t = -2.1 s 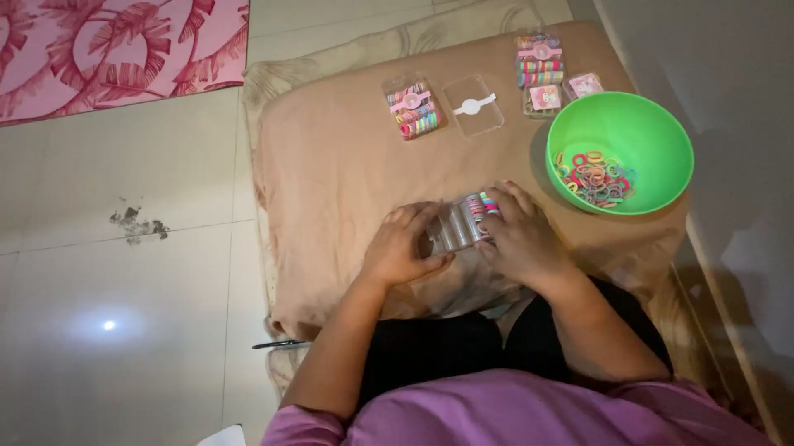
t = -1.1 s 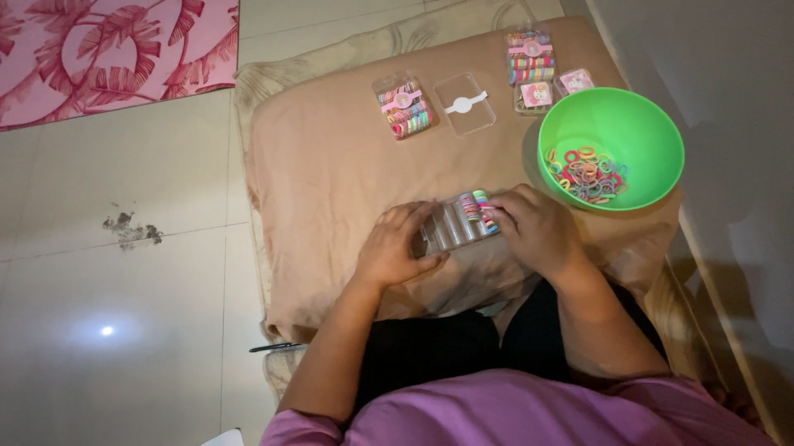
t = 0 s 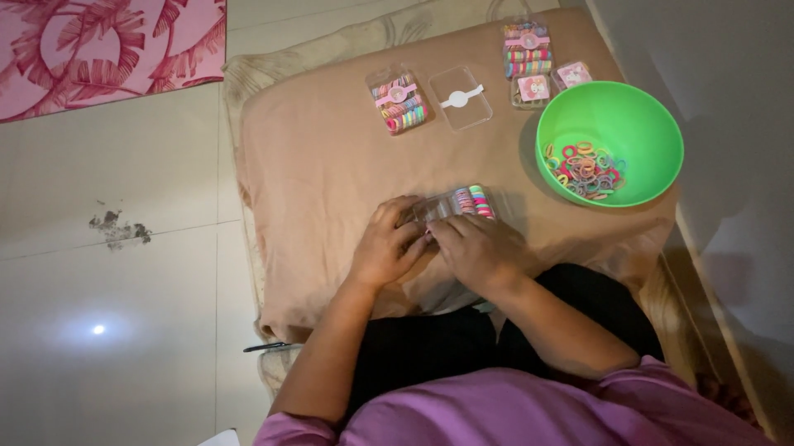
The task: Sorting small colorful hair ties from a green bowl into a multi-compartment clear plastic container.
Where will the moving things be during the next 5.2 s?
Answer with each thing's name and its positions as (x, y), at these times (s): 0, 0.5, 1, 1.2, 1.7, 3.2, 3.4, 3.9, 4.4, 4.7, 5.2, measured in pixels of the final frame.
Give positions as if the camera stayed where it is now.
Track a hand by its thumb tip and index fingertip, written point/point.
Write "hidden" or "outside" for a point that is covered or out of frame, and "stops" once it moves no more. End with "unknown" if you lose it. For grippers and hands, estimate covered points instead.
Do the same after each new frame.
right hand: (440, 242)/(433, 232) (480, 208)/(479, 199) (472, 222)/(474, 214) (478, 219)/(482, 213) (473, 217)/(474, 212) (479, 240)/(472, 227) (477, 236)/(470, 225) (478, 230)/(475, 221) (474, 217)/(471, 208) (477, 211)/(476, 203) (472, 241)/(470, 217)

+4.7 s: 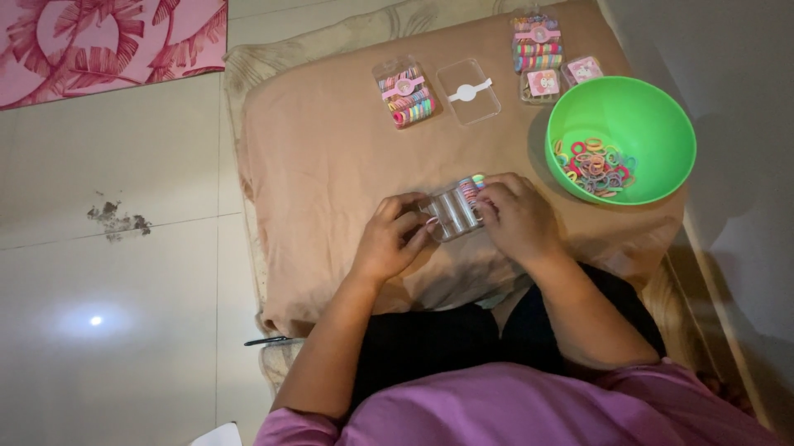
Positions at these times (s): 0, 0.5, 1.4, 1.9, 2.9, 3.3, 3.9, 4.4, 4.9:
small pink hair tie: (432, 221) (432, 220) (432, 220) (430, 220) (433, 230) (480, 200) (495, 196) (494, 201) hidden
left hand: (429, 228)/(428, 221) (430, 227)/(429, 221) (429, 227)/(428, 221) (428, 226)/(429, 219) (432, 230)/(432, 222) (446, 244)/(437, 205) (441, 253)/(435, 192) stops
right hand: (483, 207)/(482, 199) (477, 238)/(476, 213) (474, 236)/(475, 213) (476, 236)/(477, 215) (435, 230)/(440, 224) (481, 203)/(483, 199) (501, 196)/(505, 193) (499, 200)/(503, 196) (478, 219)/(482, 214)

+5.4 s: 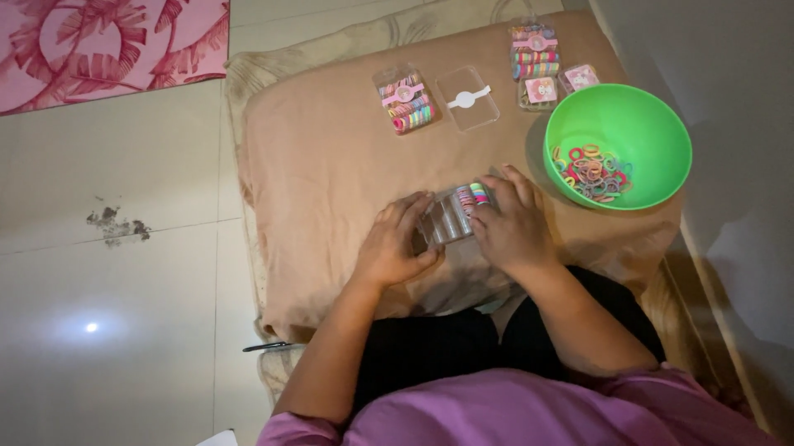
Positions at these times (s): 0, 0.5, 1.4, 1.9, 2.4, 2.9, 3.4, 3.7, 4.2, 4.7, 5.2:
left hand: (436, 255)/(432, 196) (439, 254)/(434, 197) (436, 254)/(432, 197) (440, 245)/(429, 186) (439, 242)/(429, 184) (437, 244)/(427, 184) (435, 253)/(429, 192) (433, 251)/(427, 191) (435, 251)/(428, 193) (440, 243)/(424, 184) (443, 355)/(501, 284)
right hand: (473, 222)/(477, 216) (483, 216)/(482, 207) (487, 234)/(478, 226) (490, 231)/(477, 221) (499, 241)/(492, 222) (488, 242)/(477, 224) (476, 238)/(470, 234) (478, 235)/(469, 227) (483, 233)/(472, 227) (488, 241)/(476, 226) (532, 208)/(517, 197)

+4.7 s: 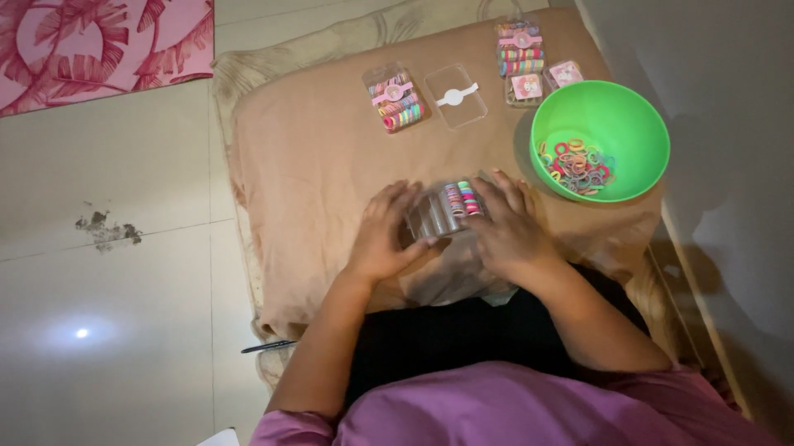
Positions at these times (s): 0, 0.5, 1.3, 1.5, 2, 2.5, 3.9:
left hand: (433, 243)/(417, 185) (440, 356)/(493, 285) (406, 414)/(499, 336) (416, 274)/(415, 228) (395, 242)/(385, 209) (390, 240)/(382, 209) (387, 239)/(383, 209)
right hand: (480, 239)/(468, 224) (522, 207)/(507, 197) (574, 158)/(559, 145) (554, 179)/(547, 167) (586, 169)/(578, 159) (598, 154)/(593, 139) (460, 215)/(466, 210)

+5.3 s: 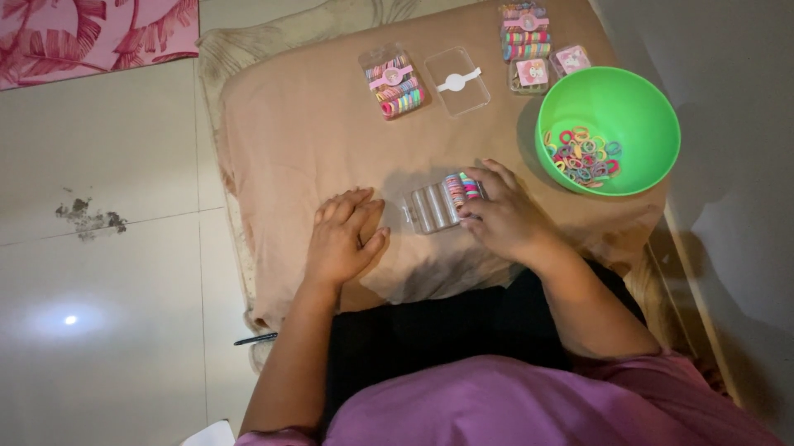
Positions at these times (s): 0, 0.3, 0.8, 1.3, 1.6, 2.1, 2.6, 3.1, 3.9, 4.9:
left hand: (386, 232)/(382, 203) (386, 233)/(382, 203) (385, 233)/(381, 204) (386, 233)/(382, 205) (386, 233)/(382, 204) (386, 233)/(382, 204) (386, 233)/(382, 204) (426, 223)/(420, 207) (418, 214)/(419, 207) (419, 218)/(420, 212)
right hand: (466, 225)/(466, 214) (465, 224)/(468, 213) (472, 219)/(476, 209) (470, 224)/(467, 215) (468, 219)/(468, 210) (463, 211)/(467, 203) (469, 201)/(470, 194) (455, 206)/(456, 200) (466, 231)/(469, 219) (478, 227)/(467, 224)

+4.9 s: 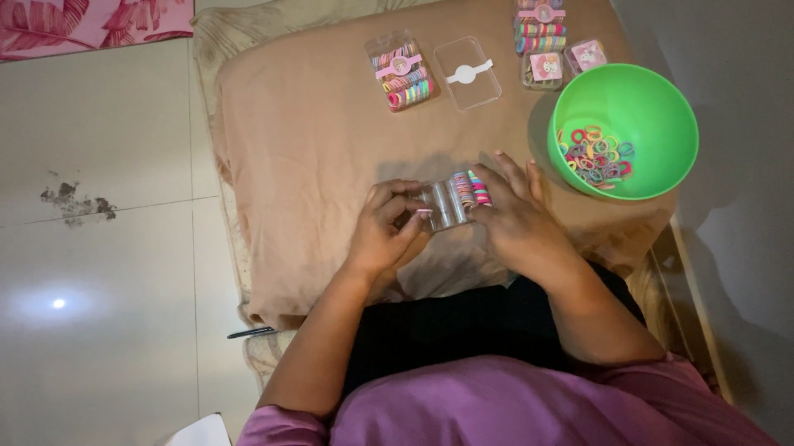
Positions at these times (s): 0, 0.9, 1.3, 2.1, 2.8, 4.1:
small pink hair tie: (424, 212) (460, 236) (464, 229) (461, 225) (395, 206) (405, 208)
left hand: (423, 214)/(424, 207) (461, 236)/(455, 227) (456, 234)/(456, 222) (459, 232)/(456, 218) (395, 204)/(403, 192) (408, 213)/(411, 209)
right hand: (484, 225)/(472, 222) (475, 233)/(472, 217) (481, 227)/(473, 215) (477, 229)/(472, 208) (482, 229)/(468, 209) (451, 227)/(454, 214)

